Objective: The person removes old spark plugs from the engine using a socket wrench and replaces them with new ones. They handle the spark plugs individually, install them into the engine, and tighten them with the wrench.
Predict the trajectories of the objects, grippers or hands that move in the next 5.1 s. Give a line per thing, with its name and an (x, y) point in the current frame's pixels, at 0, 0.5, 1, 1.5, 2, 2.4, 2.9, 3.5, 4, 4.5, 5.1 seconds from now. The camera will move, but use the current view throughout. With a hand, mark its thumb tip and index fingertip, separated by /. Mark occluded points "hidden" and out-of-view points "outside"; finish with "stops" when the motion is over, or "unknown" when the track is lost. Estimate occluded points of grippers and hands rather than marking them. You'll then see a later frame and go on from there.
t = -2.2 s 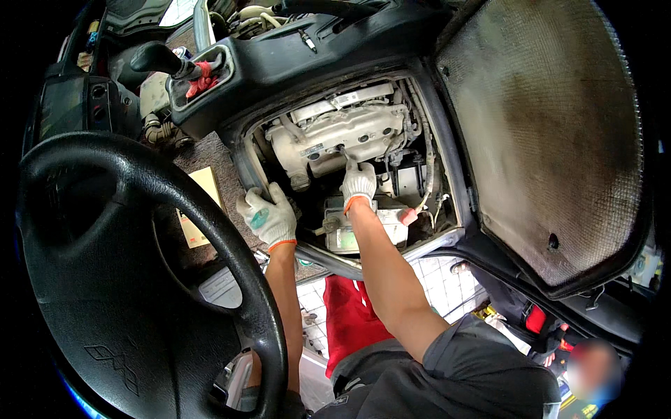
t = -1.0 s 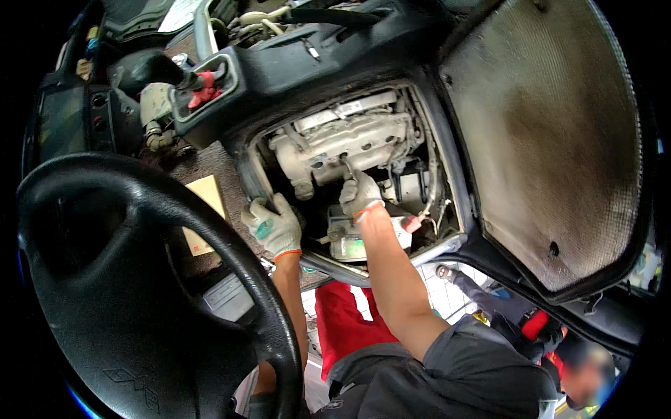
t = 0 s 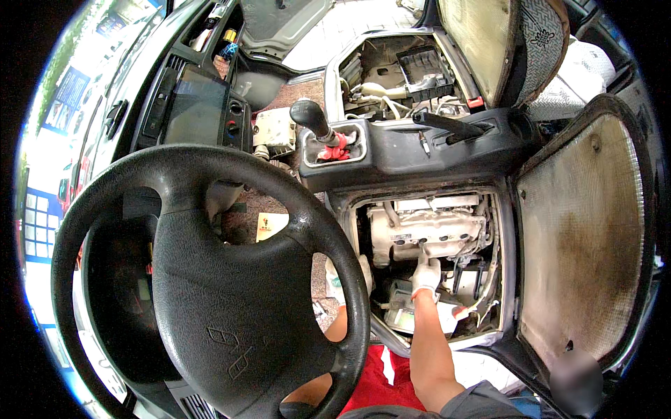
right hand: (428, 255)/(420, 261) (432, 250)/(426, 250) (432, 251)/(427, 250) (434, 251)/(429, 258) (435, 251)/(427, 253) (433, 252)/(427, 255) (428, 253)/(427, 254) (430, 250)/(427, 249) (425, 252)/(422, 246) (424, 252)/(421, 251) (423, 250)/(414, 253)

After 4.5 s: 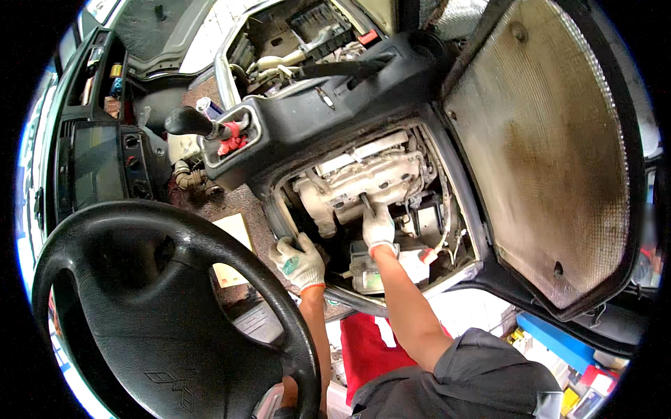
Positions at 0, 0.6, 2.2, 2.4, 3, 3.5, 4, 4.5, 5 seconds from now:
long metal spark plug socket wrench: (368, 205) (366, 205) (370, 216) (395, 220) (395, 207) (388, 195) stops
right hand: (370, 205)/(367, 205) (368, 203)/(361, 209) (377, 244)/(381, 241) (408, 259)/(406, 249) (405, 234)/(411, 231) (395, 200)/(390, 209) (397, 200)/(390, 207) (392, 199)/(390, 204) (391, 200)/(394, 206)

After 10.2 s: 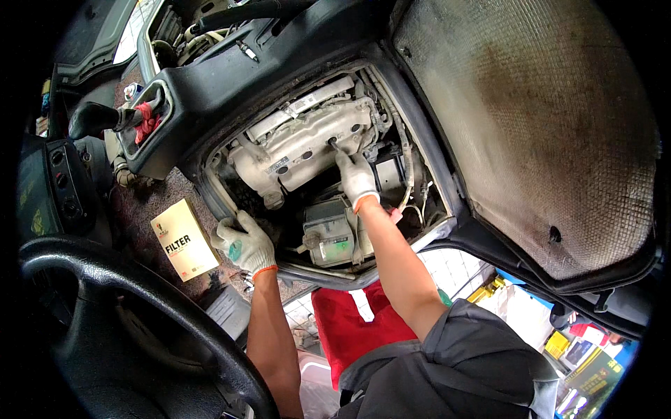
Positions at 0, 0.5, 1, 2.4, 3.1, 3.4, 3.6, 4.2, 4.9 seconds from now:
long metal spark plug socket wrench: (338, 150) (339, 150) (337, 152) (372, 152) (365, 141) (364, 142) (362, 135) (366, 142) (368, 143)
left hand: (240, 216)/(220, 224) (241, 214)/(223, 223) (241, 215)/(221, 223) (238, 212)/(217, 222) (238, 213)/(221, 223) (239, 213)/(222, 224) (238, 212)/(220, 222) (238, 213)/(221, 223) (292, 192)/(276, 190)
right hand: (342, 152)/(339, 160) (342, 151)/(343, 153) (344, 152)/(340, 160) (391, 181)/(393, 185) (376, 151)/(382, 152) (370, 149)/(375, 150) (370, 136)/(364, 146) (381, 143)/(369, 153) (409, 205)/(415, 204)

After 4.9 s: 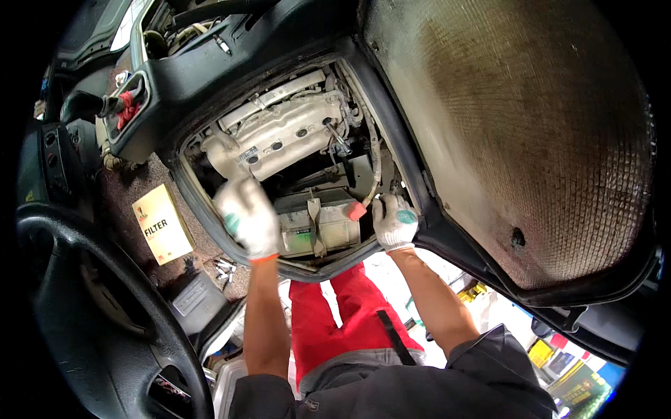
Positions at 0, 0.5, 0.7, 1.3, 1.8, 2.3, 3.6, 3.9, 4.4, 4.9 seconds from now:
left hand: (254, 183)/(241, 180) (341, 133)/(347, 134) stops

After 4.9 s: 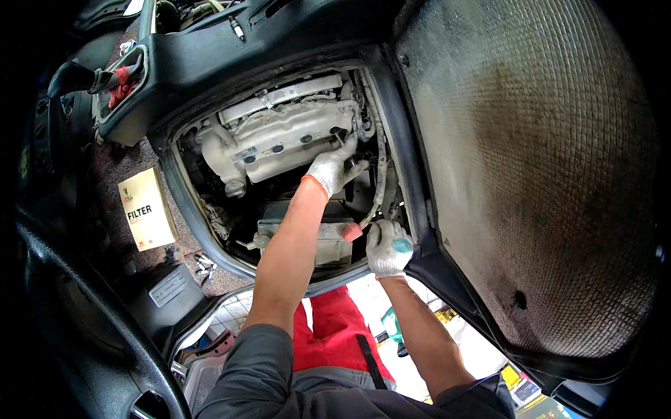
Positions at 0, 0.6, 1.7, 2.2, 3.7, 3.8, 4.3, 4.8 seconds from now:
long metal spark plug socket wrench: (343, 144) (340, 142) (341, 142) (342, 143) (341, 143) (341, 142) (341, 142) (347, 182)
left hand: (347, 141)/(354, 145) (340, 140)/(348, 145) (343, 139)/(350, 144) (346, 140)/(352, 144) (343, 139)/(350, 142) (342, 139)/(350, 142) (341, 140)/(348, 145) (358, 207)/(369, 213)

